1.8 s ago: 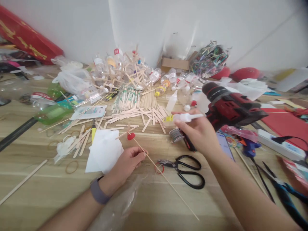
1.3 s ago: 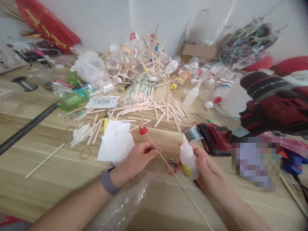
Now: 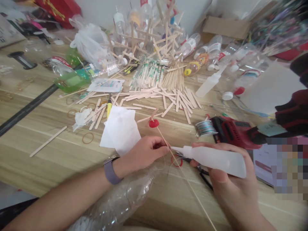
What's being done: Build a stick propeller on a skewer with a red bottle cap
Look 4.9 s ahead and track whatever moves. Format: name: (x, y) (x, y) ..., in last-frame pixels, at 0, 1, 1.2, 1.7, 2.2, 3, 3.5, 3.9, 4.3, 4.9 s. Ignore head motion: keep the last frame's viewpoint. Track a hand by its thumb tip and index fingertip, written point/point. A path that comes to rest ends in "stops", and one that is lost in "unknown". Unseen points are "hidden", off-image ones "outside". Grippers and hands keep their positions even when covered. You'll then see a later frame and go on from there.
glue bottle with yellow-green label: (215, 158) (211, 160) (212, 161) (211, 162) (212, 167) (219, 160) (219, 160) (214, 160) (208, 171) (203, 181)
long wooden skewer with red bottle cap and cross sticks: (180, 167) (181, 167) (182, 170) (181, 172) (181, 173) (182, 173) (180, 171) (179, 171) (176, 171) (174, 170)
right hand: (213, 170)/(215, 149) (207, 170)/(211, 150) (206, 170)/(210, 150) (203, 174)/(208, 151) (200, 177)/(207, 155) (216, 166)/(217, 149) (216, 170)/(215, 149) (208, 172)/(211, 150) (193, 183)/(200, 159) (185, 186)/(194, 167)

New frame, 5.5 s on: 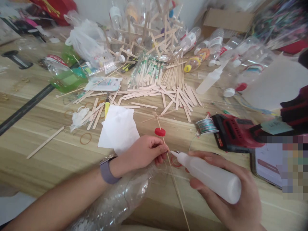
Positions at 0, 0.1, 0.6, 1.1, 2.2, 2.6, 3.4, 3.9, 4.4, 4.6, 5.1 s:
glue bottle with yellow-green label: (211, 175) (211, 167) (213, 142) (186, 136) stops
long wooden skewer with red bottle cap and cross sticks: (172, 171) (172, 171) (173, 173) (175, 178) (172, 180) (176, 180) (175, 181) (176, 181) (178, 180) (178, 177) (180, 174)
left hand: (171, 147)/(165, 158) (170, 146)/(164, 158) (169, 146)/(164, 156) (170, 148)/(165, 158) (172, 149)/(165, 158) (172, 149)/(165, 160) (176, 152)/(161, 161) (178, 158)/(167, 165) (174, 157)/(170, 162) (171, 151)/(169, 156) (169, 149)/(169, 150)
right hand: (186, 176)/(198, 160) (190, 167)/(206, 157) (224, 147)/(206, 136) (177, 140)/(179, 136) (167, 153)/(168, 159) (171, 153)/(172, 164) (171, 154)/(173, 163) (172, 153)/(176, 167) (178, 148)/(173, 154) (173, 153)/(173, 170) (173, 159)/(177, 174)

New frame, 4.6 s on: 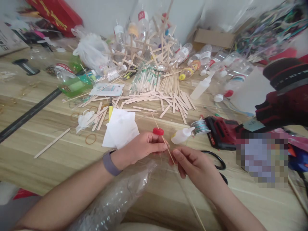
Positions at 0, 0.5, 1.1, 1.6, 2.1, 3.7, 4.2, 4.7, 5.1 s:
glue bottle with yellow-green label: (182, 135) (182, 135) (182, 135) (182, 135) (182, 135) (210, 147) (217, 150) (210, 154) (208, 152)
left hand: (170, 147)/(168, 151) (168, 145)/(168, 147) (166, 146)/(166, 146) (162, 146)/(167, 138) unknown
right hand: (172, 149)/(172, 165) (172, 154)/(175, 167) (172, 155)/(171, 163) (173, 156)/(169, 163) (173, 157)/(169, 163) (204, 148)/(206, 139) (207, 154)/(205, 142) (198, 160)/(201, 146) (195, 158)/(198, 144)

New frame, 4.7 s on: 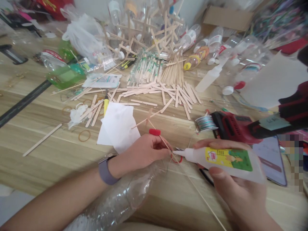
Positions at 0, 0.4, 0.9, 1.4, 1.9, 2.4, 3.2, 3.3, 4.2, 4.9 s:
glue bottle with yellow-green label: (224, 160) (220, 158) (220, 157) (217, 161) (216, 162) (215, 160) (215, 158) (215, 158) (215, 159) (215, 163)
left hand: (172, 153)/(173, 156) (174, 154)/(172, 155) (175, 155)/(173, 155) (179, 155)/(175, 156) (179, 148)/(175, 156) (178, 148)/(175, 156) (178, 149)/(175, 157) (178, 149)/(175, 157) (178, 158)/(176, 156) (176, 156)/(175, 155)
right hand: (207, 166)/(210, 148) (203, 164)/(207, 146) (201, 162)/(206, 145) (193, 166)/(200, 150) (192, 164)/(199, 151) (193, 163)/(200, 150) (193, 161)/(199, 147) (193, 161)/(199, 148) (195, 161)/(200, 148) (193, 166)/(199, 150)

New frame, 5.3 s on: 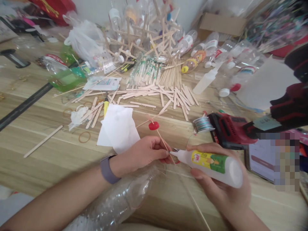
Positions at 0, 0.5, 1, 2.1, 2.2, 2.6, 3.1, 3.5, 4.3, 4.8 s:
glue bottle with yellow-green label: (209, 164) (208, 158) (226, 152) (213, 155) (213, 154) (213, 155) (213, 156) (213, 156) (217, 157) (216, 159)
right hand: (187, 168)/(194, 151) (188, 161)/(196, 148) (209, 153)/(214, 141) (197, 159)/(203, 144) (198, 159)/(203, 145) (197, 159)/(201, 145) (196, 161)/(202, 146) (196, 161)/(200, 146) (201, 163)/(205, 146) (199, 165)/(204, 147)

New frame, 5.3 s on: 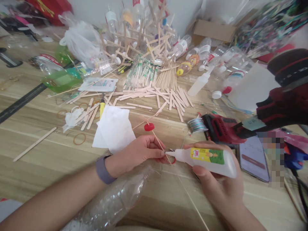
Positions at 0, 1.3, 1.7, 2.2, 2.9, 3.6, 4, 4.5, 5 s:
glue bottle with yellow-green label: (206, 158) (206, 157) (212, 155) (206, 157) (205, 155) stops
right hand: (190, 164)/(196, 148) (191, 164)/(196, 148) (200, 164)/(201, 145) (192, 165)/(196, 148) (190, 163)/(195, 147) (188, 164)/(194, 148) stops

